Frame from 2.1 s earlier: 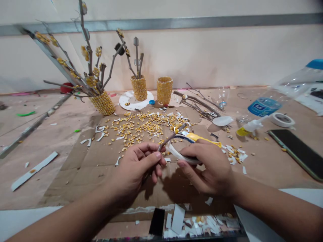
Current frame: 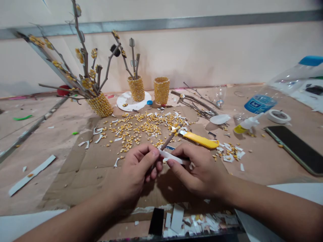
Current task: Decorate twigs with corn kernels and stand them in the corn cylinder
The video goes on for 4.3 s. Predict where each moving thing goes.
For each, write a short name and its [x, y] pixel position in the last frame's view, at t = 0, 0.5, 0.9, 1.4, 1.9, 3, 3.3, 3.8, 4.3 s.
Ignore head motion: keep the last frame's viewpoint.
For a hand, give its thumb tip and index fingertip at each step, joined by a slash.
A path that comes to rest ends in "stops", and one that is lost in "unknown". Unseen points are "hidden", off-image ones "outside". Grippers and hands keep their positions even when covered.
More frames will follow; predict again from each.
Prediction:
twig with corn kernels at its tip: [161, 149] [161, 150] [161, 151] [163, 161] [159, 153] [164, 151] [161, 148] [160, 154] [160, 148]
thin roll of white double-sided tape: [175, 155] [172, 156] [168, 152] [167, 149] stops
left hand: [162, 147]/[160, 161] [162, 147]/[160, 162] [165, 147]/[160, 170] [163, 154]/[157, 182] [164, 157]/[156, 157] [162, 155]/[164, 160] [161, 153]/[159, 156] [159, 154]/[155, 167] [161, 153]/[156, 155]

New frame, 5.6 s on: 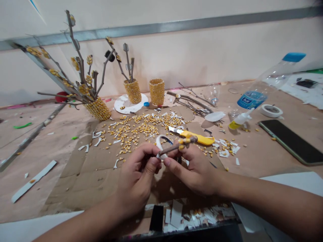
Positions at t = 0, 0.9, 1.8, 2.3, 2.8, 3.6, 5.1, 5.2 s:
left hand: [159, 156]/[162, 157] [170, 160]/[161, 160] [166, 158]/[161, 157] [160, 158]/[159, 152] [162, 157]/[161, 155] [171, 165]/[162, 160] [161, 158]/[156, 160] [161, 156]/[157, 161]

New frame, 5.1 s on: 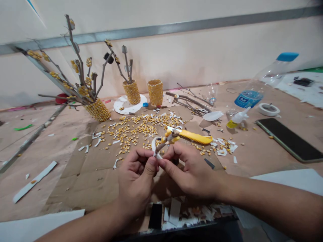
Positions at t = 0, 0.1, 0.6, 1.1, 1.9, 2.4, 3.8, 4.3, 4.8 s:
twig with corn kernels at its tip: [156, 153] [157, 151] [142, 147] [140, 145] [155, 148] [147, 152] [155, 149] [153, 148] [159, 151]
thin roll of white double-sided tape: [162, 148] [163, 147] [162, 153] [166, 153] [170, 156] stops
yellow utility knife: [192, 136] [192, 136] [192, 136] [192, 136] [192, 136] hidden [190, 174] stops
left hand: [159, 157]/[154, 158] [159, 155]/[155, 159] [150, 149]/[152, 156] [143, 148]/[145, 150] [161, 156]/[157, 157] [160, 156]/[154, 155] [160, 155]/[159, 159] [157, 153]/[160, 155] [164, 160]/[166, 159]
right hand: [159, 161]/[167, 167] [159, 163]/[168, 168] [157, 172]/[162, 175] [168, 166]/[170, 168] [167, 159]/[173, 165] [177, 140]/[175, 141] [169, 160]/[177, 173] [167, 164]/[170, 176] [167, 160]/[167, 173]

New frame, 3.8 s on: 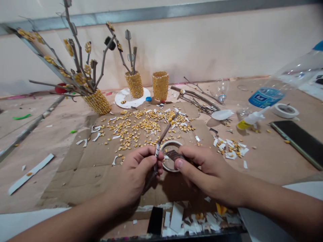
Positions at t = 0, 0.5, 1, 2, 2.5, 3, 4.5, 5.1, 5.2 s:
twig with corn kernels at its tip: [157, 149] [155, 147] [162, 152] [167, 154] [166, 154] [167, 153] [165, 156] [169, 148] [171, 151]
yellow utility knife: [198, 180] [195, 183] [197, 183] [204, 200] [203, 200] [203, 200] hidden hidden hidden
white tape backing strip: hidden hidden hidden hidden hidden hidden [163, 157] [170, 148] [171, 152]
left hand: [163, 156]/[162, 160] [160, 154]/[163, 155] [168, 162]/[170, 161] [172, 166]/[166, 164] [173, 166]/[167, 165] [174, 168]/[167, 166] [162, 167]/[163, 167] [172, 163]/[168, 153] [173, 165]/[169, 156]
right hand: [173, 163]/[183, 178] [172, 167]/[174, 181] [172, 163]/[171, 177] [173, 169]/[182, 189] [172, 168]/[181, 189] [172, 170]/[181, 188] [165, 167]/[163, 168] [168, 161]/[172, 162] [167, 163]/[168, 159]

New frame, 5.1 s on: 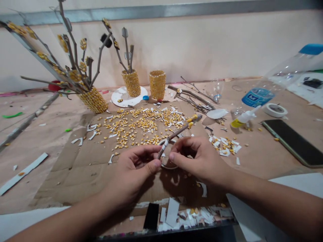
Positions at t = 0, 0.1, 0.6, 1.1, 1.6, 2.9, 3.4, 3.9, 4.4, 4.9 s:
twig with corn kernels at its tip: [165, 146] [166, 149] [165, 151] [165, 148] [162, 144] [159, 144] [163, 150] [163, 149] [155, 142] [147, 130]
white tape backing strip: [165, 145] [166, 149] [165, 153] [167, 154] [166, 151] [191, 135] [185, 131] stops
left hand: [168, 160]/[164, 150] [168, 162]/[165, 154] [169, 165]/[162, 163] [160, 152]/[160, 163] [167, 158]/[159, 165] [162, 154]/[150, 158] [165, 158]/[155, 163] [162, 158]/[155, 162] [143, 155]/[146, 163] [148, 139]/[145, 138]
right hand: [164, 158]/[168, 159] [162, 160]/[163, 156] [162, 164]/[172, 166] [167, 163]/[174, 166] [168, 165]/[175, 169] [179, 133]/[183, 134] [164, 151]/[167, 157] [164, 152]/[163, 157] [175, 162]/[151, 146] [167, 156]/[165, 158]

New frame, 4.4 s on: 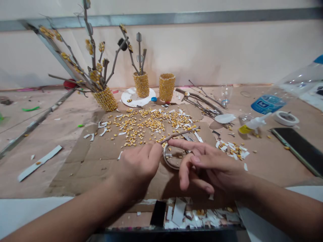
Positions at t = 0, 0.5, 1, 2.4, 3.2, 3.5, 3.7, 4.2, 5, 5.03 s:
twig with corn kernels at its tip: [165, 141] [158, 129] [157, 128] [161, 135] [168, 141] [167, 143] [170, 145] stops
thin roll of white double-sided tape: [176, 155] [175, 155] [172, 167] stops
left hand: [152, 152]/[155, 160] [159, 137]/[155, 137] [160, 136]/[159, 142] [166, 142]/[160, 149] [171, 151]/[165, 153] [172, 152]/[167, 154] [174, 154]/[170, 156] [173, 156]/[171, 159] stops
right hand: [189, 159]/[163, 143] [175, 156]/[173, 158] [167, 150]/[162, 142] [176, 145]/[164, 143] [182, 143]/[177, 145] [183, 144]/[187, 149] [180, 147]/[192, 145] [178, 146]/[187, 136] [176, 146]/[192, 135] [177, 146]/[192, 135]

